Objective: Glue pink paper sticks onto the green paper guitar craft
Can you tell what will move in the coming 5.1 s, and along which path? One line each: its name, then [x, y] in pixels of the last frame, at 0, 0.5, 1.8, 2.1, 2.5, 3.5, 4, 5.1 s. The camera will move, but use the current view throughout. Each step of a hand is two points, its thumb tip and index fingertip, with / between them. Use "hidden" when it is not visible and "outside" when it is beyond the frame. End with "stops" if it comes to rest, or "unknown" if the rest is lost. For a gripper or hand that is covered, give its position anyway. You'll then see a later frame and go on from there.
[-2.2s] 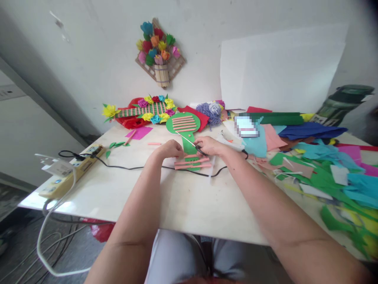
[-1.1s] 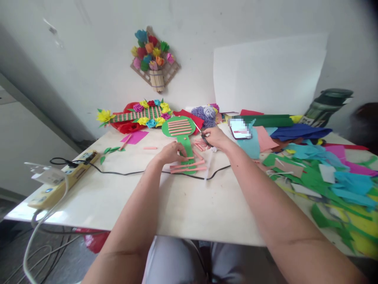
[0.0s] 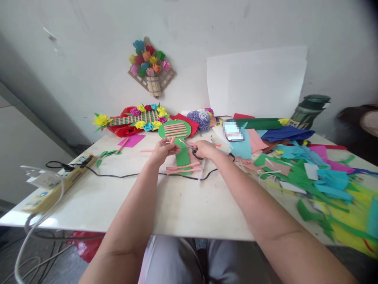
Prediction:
black-handled scissors: [191, 148] [194, 137] [189, 128] [188, 129] [194, 136] [193, 142] [192, 143] [193, 139]
pink paper stick: [172, 142] [174, 143] [184, 141] [182, 142] [180, 138] [177, 141] stops
left hand: [177, 145]/[173, 142] [183, 143]/[181, 147] [184, 144]/[186, 143] [185, 143]/[185, 144] [182, 140]/[183, 139] [182, 140]/[180, 145] [180, 141]/[179, 144] [181, 140]/[182, 140]
right hand: [193, 155]/[194, 153] [195, 146]/[192, 143] [186, 139]/[187, 128] [185, 140]/[185, 129] [191, 144]/[190, 133] [192, 151]/[190, 141] [192, 151]/[189, 144] [192, 146]/[191, 139]

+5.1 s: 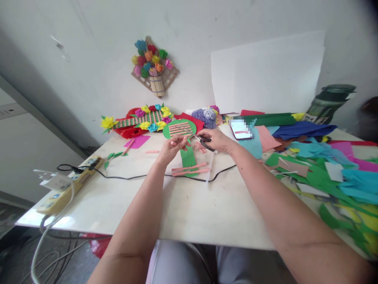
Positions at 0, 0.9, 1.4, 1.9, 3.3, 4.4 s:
black-handled scissors: [199, 139] [193, 137] [198, 134] [194, 135] [189, 141] [196, 134]
pink paper stick: [182, 140] [184, 140] [185, 144] [188, 151] [187, 153] [190, 149]
left hand: [187, 140]/[188, 140] [185, 136]/[184, 141] [185, 142]/[185, 143] [192, 151]/[197, 154] [195, 156]/[197, 158] [192, 150]/[195, 154]
right hand: [198, 146]/[196, 139] [186, 144]/[189, 136] [191, 140]/[193, 132] [193, 145]/[190, 133] [187, 149]/[184, 137] [189, 141]/[191, 133]

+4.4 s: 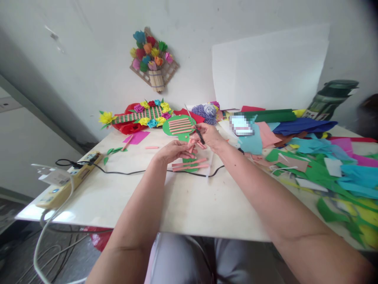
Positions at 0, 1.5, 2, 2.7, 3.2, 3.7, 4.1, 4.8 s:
black-handled scissors: [196, 129] [202, 136] [200, 139] [200, 139] [200, 140] [200, 140] [203, 133] [210, 132]
pink paper stick: [190, 144] [185, 139] [184, 142] [185, 142] [184, 142] [183, 142] [182, 140] [175, 140]
left hand: [192, 145]/[195, 150] [189, 143]/[189, 146] [187, 144]/[188, 146] [187, 145]/[189, 147] [187, 145]/[188, 148] [185, 146]/[186, 149] [185, 144]/[187, 147] [179, 144]/[177, 147]
right hand: [189, 136]/[191, 128] [200, 145]/[196, 137] [201, 149]/[197, 140] [200, 150]/[196, 141] [199, 149]/[196, 141] [199, 149]/[196, 143] [201, 141]/[202, 136] [209, 136]/[210, 134]

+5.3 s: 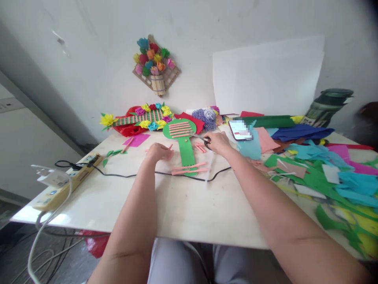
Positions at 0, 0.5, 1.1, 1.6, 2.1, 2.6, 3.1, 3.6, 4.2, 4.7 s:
black-handled scissors: [203, 140] [201, 141] [199, 132] [198, 133] [196, 133] [193, 136] [193, 133] [192, 135] [193, 135] [188, 142]
pink paper stick: [169, 148] [176, 142] [173, 142] [170, 141] [174, 137] [182, 138] [176, 139] [177, 137] [173, 137] [173, 138]
pink paper stick: [200, 148] [200, 148] [195, 139] [191, 138] [187, 139] [187, 143] [181, 141] [183, 140] [181, 140] [179, 146]
left hand: [173, 152]/[170, 153] [180, 144]/[178, 147] [177, 144]/[174, 147] [176, 142]/[173, 146] [178, 139]/[180, 142] [187, 141]/[187, 146] [179, 139]/[180, 139] [182, 138]/[182, 139] [178, 136]/[179, 137] [171, 135]/[172, 135]
right hand: [206, 143]/[204, 139] [205, 144]/[202, 140] [198, 139]/[197, 133] [195, 141]/[195, 133] [191, 141]/[192, 134] [187, 143]/[190, 136] [186, 140]/[191, 133] [186, 141]/[189, 134] [184, 141]/[189, 136] [181, 147]/[188, 143]

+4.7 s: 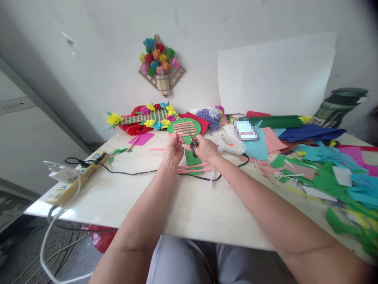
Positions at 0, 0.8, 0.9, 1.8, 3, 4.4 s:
black-handled scissors: [193, 141] [187, 142] [187, 142] [188, 142] [189, 140] [200, 133]
pink paper stick: [178, 137] [178, 138] [178, 138] [179, 138] [179, 138] [193, 145]
pink paper stick: [184, 145] [182, 148] [182, 148] [183, 148] [184, 148] [199, 143]
left hand: [176, 134]/[177, 134] [176, 134]/[177, 135] [177, 134]/[178, 135] [177, 135]/[179, 136] [178, 134]/[181, 134] [200, 150]/[201, 153]
right hand: [186, 146]/[193, 142] [184, 152]/[191, 141] [184, 151]/[191, 141] [183, 150]/[191, 142] [185, 147]/[192, 142] [196, 142]/[195, 133]

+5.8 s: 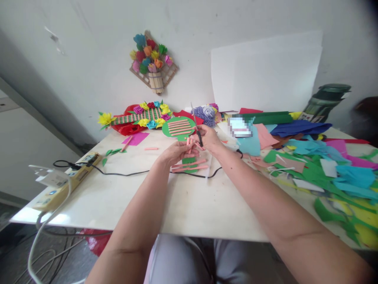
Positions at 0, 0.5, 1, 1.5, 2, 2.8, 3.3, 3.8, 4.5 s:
black-handled scissors: [197, 130] [197, 130] [197, 131] [195, 129] [196, 129] [197, 129] [187, 138] stops
pink paper stick: [193, 141] [193, 141] [193, 143] [193, 142] [191, 140] [186, 141] stops
left hand: [193, 146]/[197, 146] [193, 147]/[197, 148] [194, 146]/[197, 147] [194, 144]/[198, 146] [192, 143]/[196, 144] [189, 138]/[191, 141] [187, 138]/[187, 142] [187, 138]/[187, 141] [188, 139]/[190, 141]
right hand: [190, 136]/[193, 129] [190, 137]/[192, 128] [189, 136]/[190, 128] [189, 137]/[189, 128] [189, 138]/[191, 128] [190, 136]/[192, 127] [188, 143]/[186, 135] [189, 142]/[185, 134] [187, 146]/[183, 134]

